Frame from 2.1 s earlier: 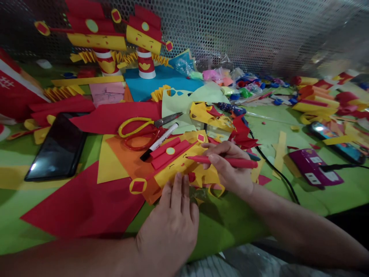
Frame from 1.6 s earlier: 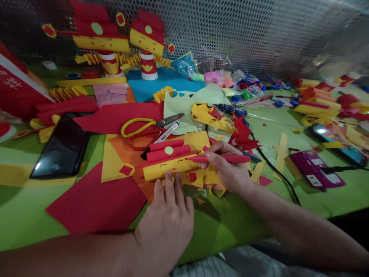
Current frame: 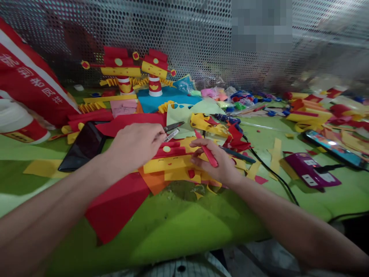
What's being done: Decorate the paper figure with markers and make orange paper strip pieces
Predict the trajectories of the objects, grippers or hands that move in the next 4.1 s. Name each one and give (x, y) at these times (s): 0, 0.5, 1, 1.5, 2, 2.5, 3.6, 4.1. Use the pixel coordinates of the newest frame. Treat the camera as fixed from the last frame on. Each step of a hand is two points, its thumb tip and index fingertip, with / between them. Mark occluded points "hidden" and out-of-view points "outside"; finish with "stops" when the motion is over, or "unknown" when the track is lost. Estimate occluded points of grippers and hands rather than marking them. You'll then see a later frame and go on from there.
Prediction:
red marker pen: (206, 150) (203, 151) (227, 138) (245, 129) (239, 132) (234, 133) (234, 142) (236, 148)
yellow paper figure head with red hat: (168, 157) (164, 158) (182, 129) (195, 120) (192, 126) (193, 130) (187, 127) (182, 123)
left hand: (161, 136)/(159, 141) (162, 122)/(145, 136) (168, 128)/(168, 137) (171, 131)/(169, 131) (178, 142)/(173, 149) (178, 143)/(174, 151) (174, 141)/(168, 147) (176, 143)/(174, 142)
right hand: (191, 160)/(192, 146) (187, 161)/(188, 147) (206, 143)/(212, 134) (221, 134)/(231, 124) (216, 136)/(226, 126) (212, 139)/(219, 127) (223, 142)/(219, 127) (234, 148)/(212, 133)

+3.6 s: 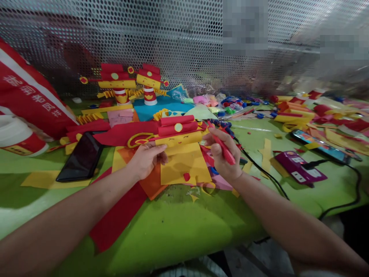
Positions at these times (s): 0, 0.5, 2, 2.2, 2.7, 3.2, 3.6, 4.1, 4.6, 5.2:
red marker pen: (221, 145) (222, 150) (201, 160) (202, 162) (200, 169) (198, 166) (204, 162) (188, 167) (194, 164) (195, 170)
yellow paper figure head with red hat: (179, 133) (175, 130) hidden (184, 138) (184, 141) (185, 136) (185, 130) (165, 121) (179, 131) (183, 144)
left hand: (169, 147)/(163, 153) (171, 148)/(168, 147) unknown
right hand: (212, 146)/(207, 132) (220, 150)/(201, 138) (193, 161)/(195, 158) (190, 165)/(193, 163) (188, 173)/(189, 170) (186, 172)/(190, 168) (193, 167)/(195, 163) (183, 168)/(176, 165) (186, 169)/(180, 164) (186, 173)/(179, 170)

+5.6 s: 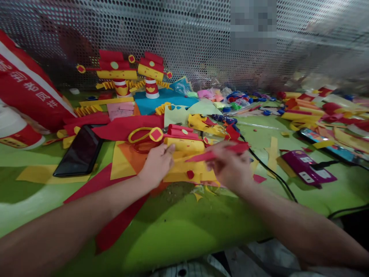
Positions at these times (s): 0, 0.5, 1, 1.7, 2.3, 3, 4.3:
red marker pen: (218, 153) (206, 141) (202, 147) (195, 152) (197, 151) (198, 128) (193, 145)
left hand: (180, 145)/(172, 160) (174, 152)/(169, 163) (179, 162)/(166, 165) (174, 159)/(172, 151) (175, 170)/(180, 164) (174, 169)/(180, 163) (176, 170)/(183, 160)
right hand: (215, 150)/(211, 155) (200, 148)/(192, 140) (200, 152)/(190, 146) (198, 161)/(184, 149) (199, 156)/(184, 147) (187, 131)/(187, 128) (184, 147)/(184, 148)

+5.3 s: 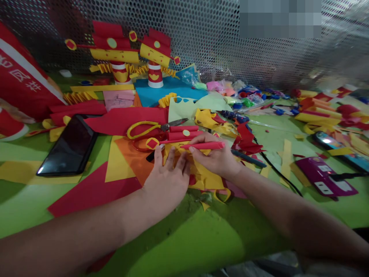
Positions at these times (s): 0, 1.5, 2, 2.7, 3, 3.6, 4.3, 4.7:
red marker pen: (202, 146) (204, 147) (203, 147) (203, 148) (203, 148) (203, 148) (236, 119) (227, 132)
right hand: (191, 148)/(191, 149) (191, 149)/(191, 150) (191, 149)/(191, 151) (191, 150)/(190, 151) (191, 149)/(191, 151) (191, 151)/(191, 151) (216, 121)/(220, 123) (216, 132)/(217, 133)

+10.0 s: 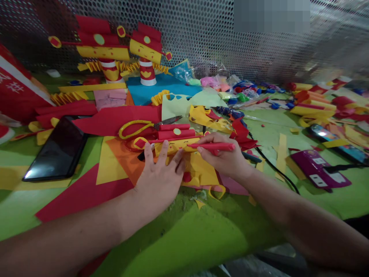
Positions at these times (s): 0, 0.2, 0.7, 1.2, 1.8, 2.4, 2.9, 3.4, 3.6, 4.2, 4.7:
red marker pen: (212, 146) (213, 145) (211, 146) (213, 145) (215, 144) (217, 129) (193, 144) stops
right hand: (200, 148)/(199, 148) (200, 147)/(199, 147) (199, 147)/(198, 147) (200, 147)/(199, 148) (201, 145)/(201, 144) (198, 133)/(201, 133) (181, 147)/(181, 147) stops

